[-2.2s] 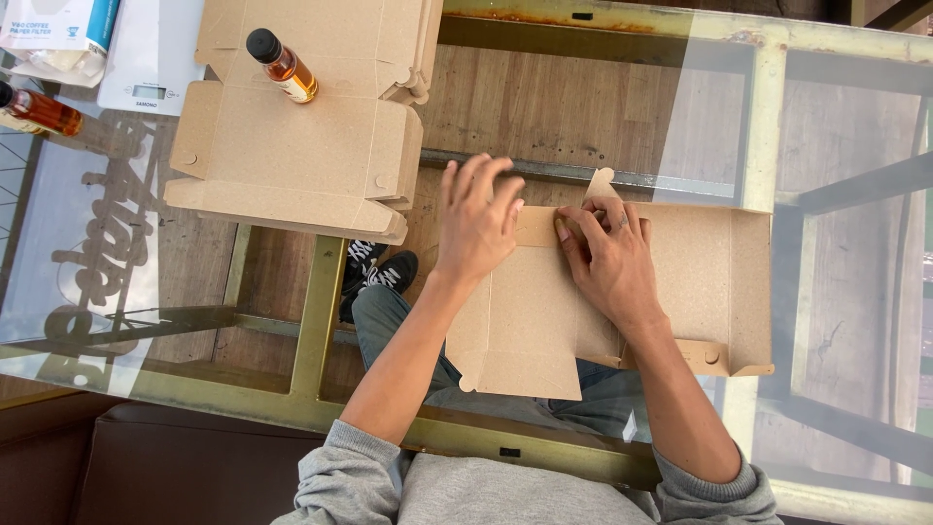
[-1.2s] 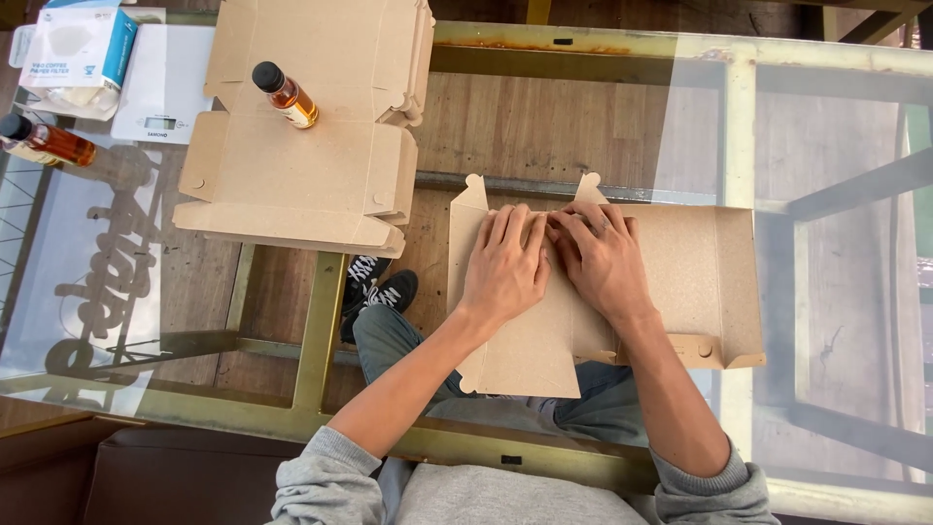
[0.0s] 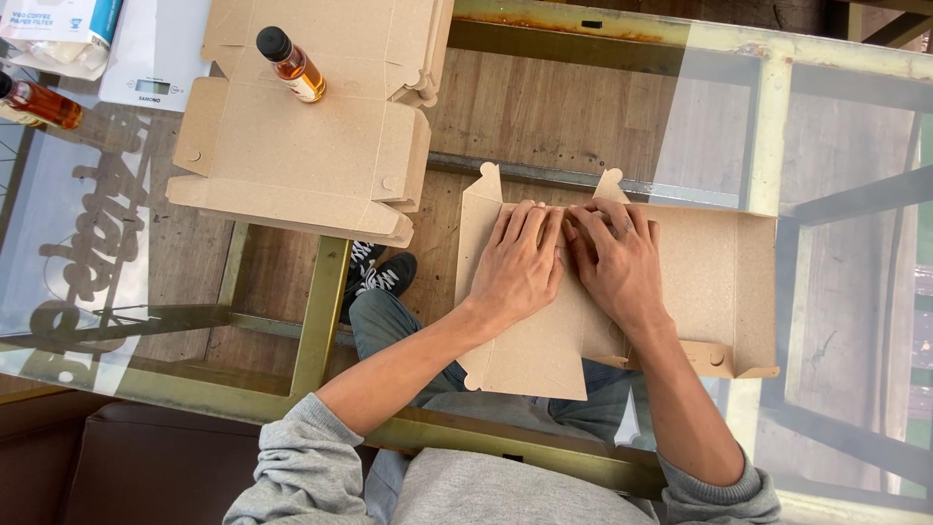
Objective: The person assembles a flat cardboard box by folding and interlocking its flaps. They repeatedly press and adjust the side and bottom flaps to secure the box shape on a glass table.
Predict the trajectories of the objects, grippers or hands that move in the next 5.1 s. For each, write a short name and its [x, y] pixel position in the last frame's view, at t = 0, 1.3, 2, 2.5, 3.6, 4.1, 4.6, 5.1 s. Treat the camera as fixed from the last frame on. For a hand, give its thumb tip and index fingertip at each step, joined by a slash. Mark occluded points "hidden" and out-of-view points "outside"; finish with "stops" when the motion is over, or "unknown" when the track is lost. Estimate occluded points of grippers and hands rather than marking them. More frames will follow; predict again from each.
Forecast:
partly folded brown cardboard box: [611, 289] [613, 288] [615, 288] [615, 290] [616, 283] [616, 269] [612, 292] [611, 291]

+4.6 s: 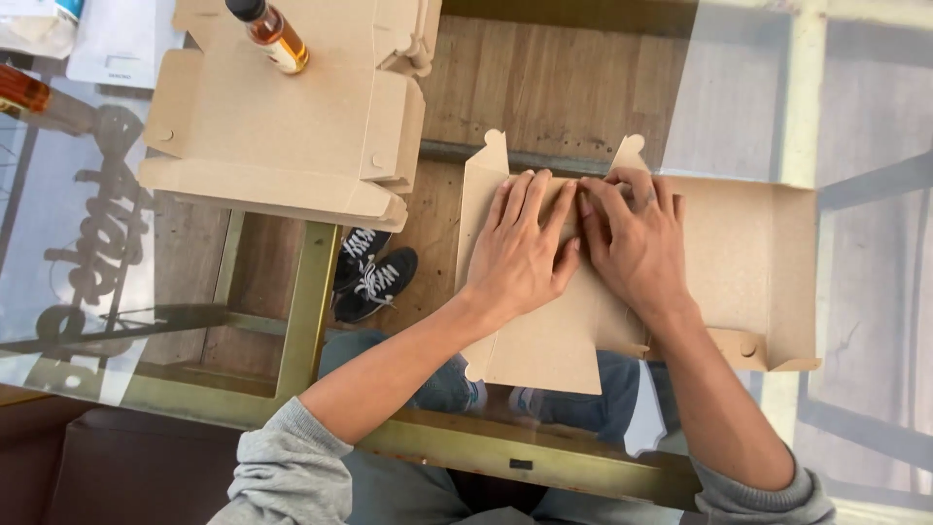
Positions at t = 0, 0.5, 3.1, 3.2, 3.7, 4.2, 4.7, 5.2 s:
left hand: [572, 245]/[570, 186] [569, 245]/[551, 183] outside [255, 522]/[276, 504] [545, 204]/[549, 197] [533, 200]/[539, 186] [552, 200]/[558, 186] [561, 209]/[575, 192]
right hand: [587, 201]/[587, 183] [587, 196]/[594, 184] [617, 231]/[567, 199] [616, 227]/[565, 198] [595, 208]/[583, 192] [592, 200]/[588, 182] stops

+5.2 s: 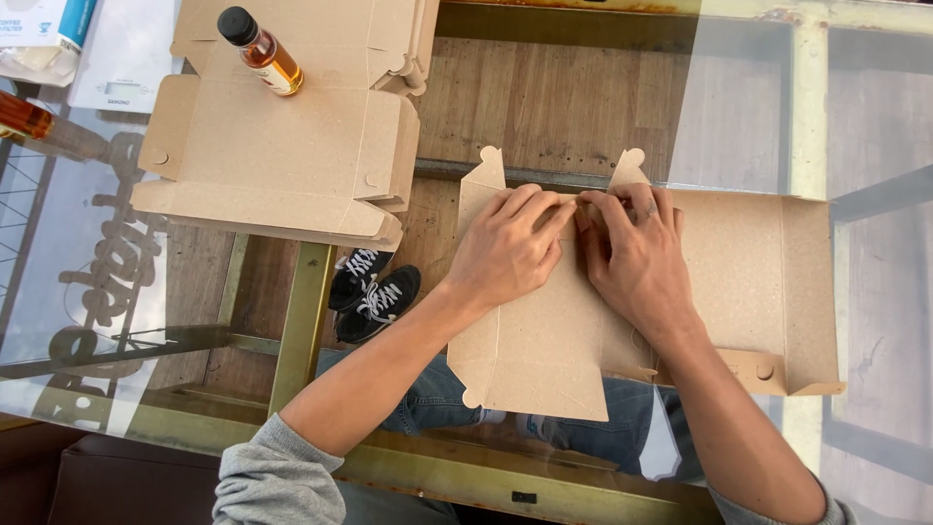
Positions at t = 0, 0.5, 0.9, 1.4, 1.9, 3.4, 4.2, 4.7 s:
left hand: [556, 231]/[570, 213] [551, 241]/[564, 215] [556, 244]/[561, 211] stops
right hand: [589, 224]/[587, 200] [597, 214]/[605, 210] [601, 212]/[604, 204] [595, 217]/[590, 204] [592, 218]/[584, 201] [594, 217]/[597, 205] stops

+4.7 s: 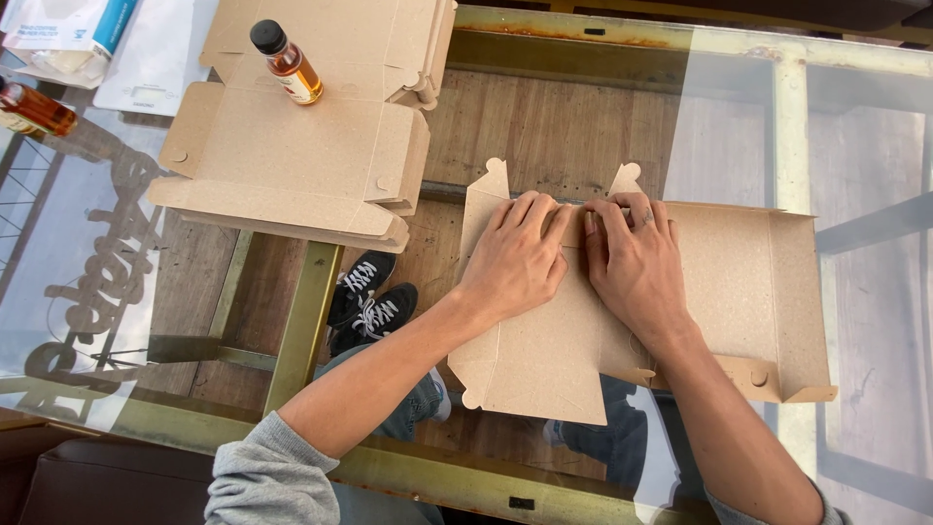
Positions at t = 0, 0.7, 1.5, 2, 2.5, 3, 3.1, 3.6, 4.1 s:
left hand: [553, 252]/[566, 214] [552, 249]/[557, 212] [553, 241]/[557, 202] [551, 246]/[559, 207] [555, 231]/[558, 210] [556, 230]/[559, 206] [558, 233]/[559, 209] [554, 237]/[556, 212] [545, 228]/[549, 214]

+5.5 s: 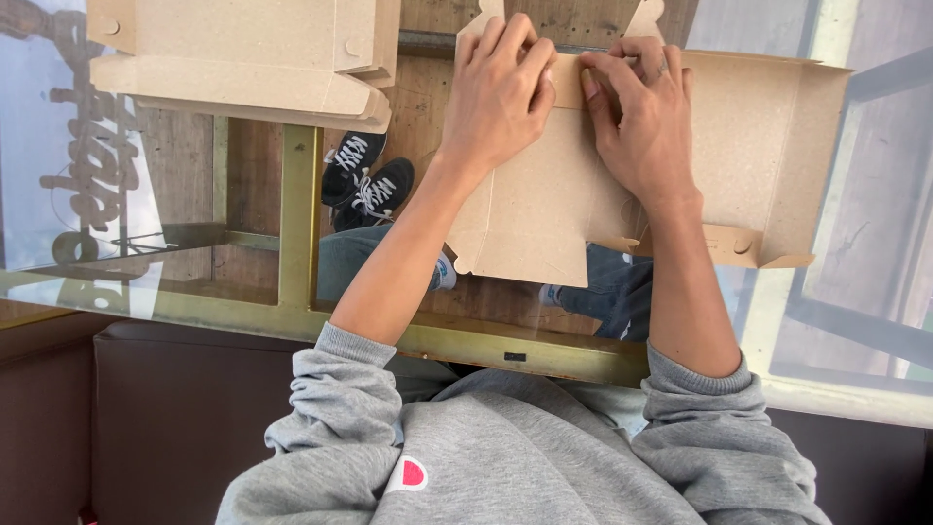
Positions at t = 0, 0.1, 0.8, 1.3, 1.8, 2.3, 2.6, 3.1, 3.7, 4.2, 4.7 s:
left hand: [544, 71]/[541, 66] [545, 73]/[546, 60] [544, 76]/[557, 57] [552, 57]/[530, 59] [544, 74]/[552, 56] [554, 60]/[537, 64] [533, 66]/[559, 54] [547, 64]/[539, 63] [559, 67]/[531, 54] [549, 67]/[549, 61] [558, 63]/[528, 55]
right hand: [591, 74]/[587, 58] [593, 74]/[588, 57] [600, 72]/[579, 53] [587, 65]/[606, 52] [591, 62]/[582, 50] [587, 67]/[593, 52] [603, 73]/[578, 51] [586, 69]/[593, 53] [585, 69]/[601, 57] [592, 68]/[578, 49] [588, 70]/[607, 56]

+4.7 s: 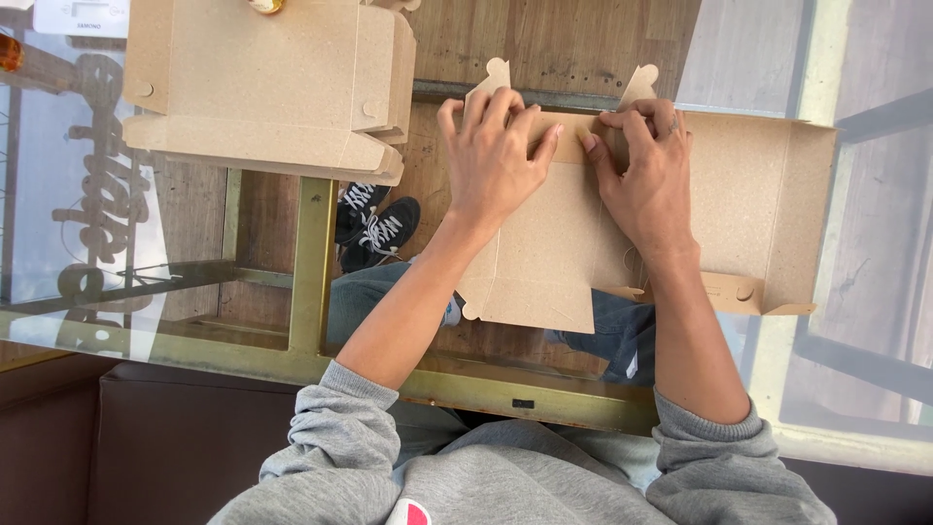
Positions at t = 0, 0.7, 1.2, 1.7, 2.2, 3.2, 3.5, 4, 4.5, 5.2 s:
left hand: [560, 127]/[531, 118] [555, 129]/[529, 118] [545, 141]/[562, 130] [544, 138]/[559, 130] [536, 129]/[526, 129] [519, 110]/[509, 113] [511, 116]/[504, 103] [522, 112]/[505, 99] [550, 138]/[566, 125] [549, 149]/[555, 127]
right hand: [587, 134]/[605, 121] [589, 136]/[600, 122] [585, 138]/[591, 124] [586, 138]/[584, 123] [585, 134]/[605, 124] [584, 134]/[596, 123] [587, 133]/[600, 122] [586, 135]/[598, 122] [584, 136]/[597, 121] [582, 138]/[606, 120]

